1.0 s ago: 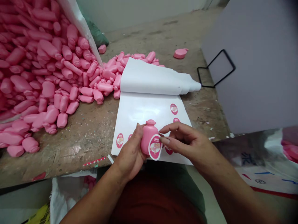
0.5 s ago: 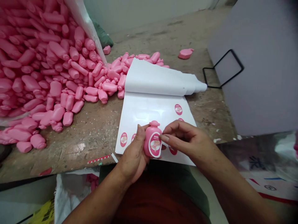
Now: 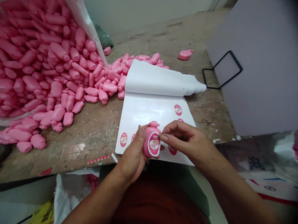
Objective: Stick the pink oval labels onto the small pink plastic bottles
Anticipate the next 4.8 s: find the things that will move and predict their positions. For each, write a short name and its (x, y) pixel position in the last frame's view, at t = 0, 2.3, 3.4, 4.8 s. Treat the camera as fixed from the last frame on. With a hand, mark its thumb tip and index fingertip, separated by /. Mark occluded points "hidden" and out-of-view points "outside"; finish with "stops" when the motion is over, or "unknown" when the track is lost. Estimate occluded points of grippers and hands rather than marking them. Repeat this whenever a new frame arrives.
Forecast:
small pink plastic bottle: (47, 118) hidden (131, 124) (138, 142)
right hand: (157, 135)/(163, 138) (160, 140)/(157, 138) (154, 137)/(154, 139) (147, 138)/(156, 143)

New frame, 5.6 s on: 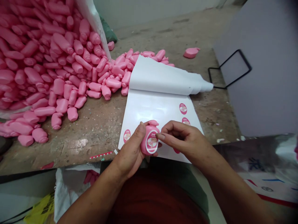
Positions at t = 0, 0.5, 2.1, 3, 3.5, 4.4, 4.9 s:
small pink plastic bottle: (57, 121) (57, 121) (52, 125) (129, 121) (135, 120) (135, 121) (147, 135)
pink oval label: (137, 138) (137, 138) (137, 138) (137, 138) (137, 138) (146, 141) (151, 139)
black tweezers: hidden hidden (154, 130) (161, 137) (159, 138) (162, 138) hidden
left hand: (143, 120)/(156, 124) (156, 136)/(157, 122) (59, 124)/(66, 118) (136, 122)/(133, 115) (141, 116)/(137, 112) (141, 115)/(139, 112) (137, 117)/(153, 122)
right hand: (154, 134)/(162, 140) (155, 132)/(162, 138) (155, 130)/(154, 130) (155, 135)/(154, 135) (154, 134)/(154, 137) (151, 135)/(158, 140) (151, 132)/(162, 136)

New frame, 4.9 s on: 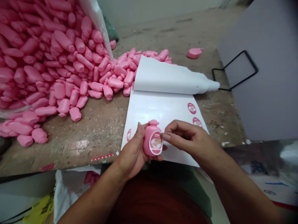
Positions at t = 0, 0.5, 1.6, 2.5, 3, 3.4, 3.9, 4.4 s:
small pink plastic bottle: (152, 139) (153, 141) (151, 139) (153, 142) (96, 187) hidden hidden hidden
small pink plastic bottle: (75, 114) (75, 114) (75, 114) (75, 114) (75, 114) (75, 114) (104, 113) (138, 114)
black tweezers: hidden hidden hidden (177, 141) (167, 141) (161, 141) (155, 141) (156, 140)
white label backing sheet: (164, 119) (164, 119) (164, 119) (164, 119) (162, 116) (160, 114) (165, 120) (167, 120)
left hand: (142, 120)/(158, 125) (142, 123)/(158, 126) (151, 130)/(158, 125) (169, 161)/(156, 128) (102, 185)/(107, 172) (69, 124)/(77, 117) (108, 116)/(101, 110) (144, 120)/(141, 113)
right hand: (156, 135)/(167, 140) (157, 138)/(167, 142) (157, 134)/(164, 140) (161, 142)/(164, 130) unknown

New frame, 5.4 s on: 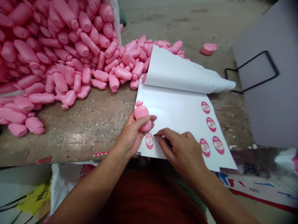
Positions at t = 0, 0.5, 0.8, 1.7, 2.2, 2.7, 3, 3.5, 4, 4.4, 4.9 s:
small pink plastic bottle: (142, 117) (143, 117) (141, 117) (169, 141) (173, 142) (168, 139) (166, 138) stops
pink oval label: (149, 141) (149, 141) (149, 141) (168, 143) (168, 141) (167, 140) (166, 138) (165, 137) (162, 138) (164, 140) (163, 137)
black tweezers: (164, 139) (165, 138) (164, 139) hidden hidden hidden hidden hidden hidden (187, 135) (186, 153)
left hand: (151, 116)/(145, 106) (151, 116)/(146, 106) (147, 114)/(145, 110) (156, 116)/(170, 123) (165, 119)/(172, 125) (158, 120)/(169, 122) (157, 126)/(168, 122) (178, 134)/(169, 123) (158, 124)/(167, 122) (161, 124)/(168, 123) (160, 122)/(166, 121)
right hand: (160, 134)/(159, 137) (158, 136)/(158, 137) (156, 134)/(159, 138) (173, 135)/(180, 142) (173, 134)/(180, 141) (171, 133)/(179, 140) (170, 134)/(179, 140) (171, 133)/(177, 140) (169, 133)/(172, 139) (174, 132)/(174, 134) (175, 151)/(168, 143)

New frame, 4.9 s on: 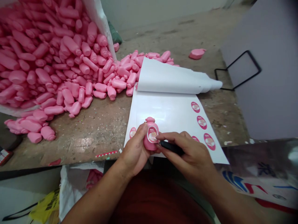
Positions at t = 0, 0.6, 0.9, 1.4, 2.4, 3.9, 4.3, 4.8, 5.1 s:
small pink plastic bottle: (150, 134) (152, 136) (153, 136) (156, 139) (153, 137) stops
pink oval label: (152, 135) (154, 140) (155, 140) (158, 142) (157, 138) stops
black tweezers: (170, 147) (174, 137) (172, 137) (175, 141) (178, 140) (178, 140) (178, 140) (175, 138) (174, 138)
left hand: (147, 121)/(154, 121) (148, 123)/(157, 123) (150, 123)/(159, 123) (151, 126)/(162, 125) (143, 121)/(158, 120) (146, 121)/(158, 121) (147, 121)/(159, 121) (151, 124)/(159, 121) (160, 136)/(160, 127)
right hand: (162, 146)/(155, 139) (164, 135)/(161, 134) (161, 134)/(163, 137) (162, 136)/(166, 142) (161, 135)/(166, 139) (161, 135)/(166, 138) (162, 134)/(166, 138) (161, 133)/(165, 136) (160, 134)/(164, 134)

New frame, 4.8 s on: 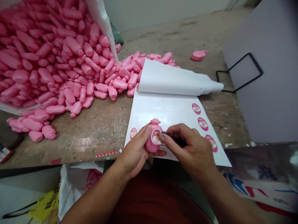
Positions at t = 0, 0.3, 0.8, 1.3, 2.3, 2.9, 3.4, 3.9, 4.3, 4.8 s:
small pink plastic bottle: (154, 136) (153, 136) (153, 136) (155, 138) (153, 141) (55, 204) hidden hidden hidden hidden
small pink plastic bottle: (49, 132) (49, 132) (49, 132) (49, 132) (49, 132) (49, 132) (79, 130) (115, 128) (148, 126) (170, 127)
black tweezers: (175, 139) (174, 139) (173, 139) (189, 132) (172, 130) (194, 134) (211, 137) (204, 145) (227, 141) (203, 147)
left hand: (152, 125)/(160, 122) (160, 137)/(161, 128) (167, 151)/(160, 127) (169, 156)/(163, 132) (154, 137)/(160, 128) (50, 173)/(61, 154) unknown
right hand: (161, 134)/(165, 137) (160, 135)/(164, 135) (160, 133)/(163, 134) (178, 130)/(177, 126) (157, 131)/(160, 125) unknown

